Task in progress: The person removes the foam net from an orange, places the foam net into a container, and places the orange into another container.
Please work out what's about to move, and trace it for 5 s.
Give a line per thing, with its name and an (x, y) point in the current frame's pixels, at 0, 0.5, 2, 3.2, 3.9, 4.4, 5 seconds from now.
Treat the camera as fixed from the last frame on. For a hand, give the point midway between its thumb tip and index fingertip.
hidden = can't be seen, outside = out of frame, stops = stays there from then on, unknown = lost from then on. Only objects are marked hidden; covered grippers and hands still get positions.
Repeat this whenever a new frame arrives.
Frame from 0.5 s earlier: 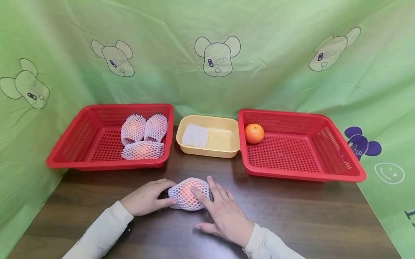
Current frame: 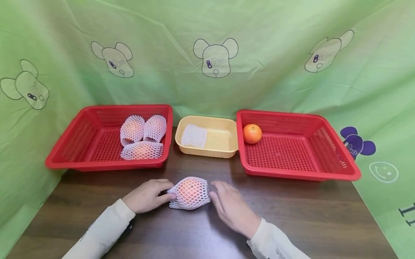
orange: (191, 191) (190, 190) (222, 199) (224, 206) (227, 204) (246, 198) (267, 205)
white foam net: (189, 194) (186, 192) (199, 151) (221, 132) (219, 141) (220, 141) (216, 138)
left hand: (179, 199) (178, 198) (202, 132) (228, 116) (224, 139) (227, 145) (255, 141)
right hand: (213, 192) (201, 189) (225, 200) (225, 209) (229, 207) (248, 200) (270, 207)

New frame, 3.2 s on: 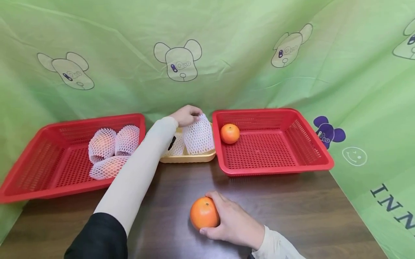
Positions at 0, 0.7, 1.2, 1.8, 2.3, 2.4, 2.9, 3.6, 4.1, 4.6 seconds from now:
orange: (205, 214) (208, 212) (226, 203) (248, 207) (266, 206) (267, 202) (268, 161) (250, 122) (248, 132) (248, 133)
white foam net: (198, 135) (197, 145) (197, 146) (193, 143) stops
left hand: (204, 118) (202, 143) (205, 148) (231, 142) (236, 151) stops
right hand: (206, 217) (210, 214) (228, 205) (251, 208) (269, 207) (270, 203) (271, 159) (256, 119) (253, 129) (252, 130)

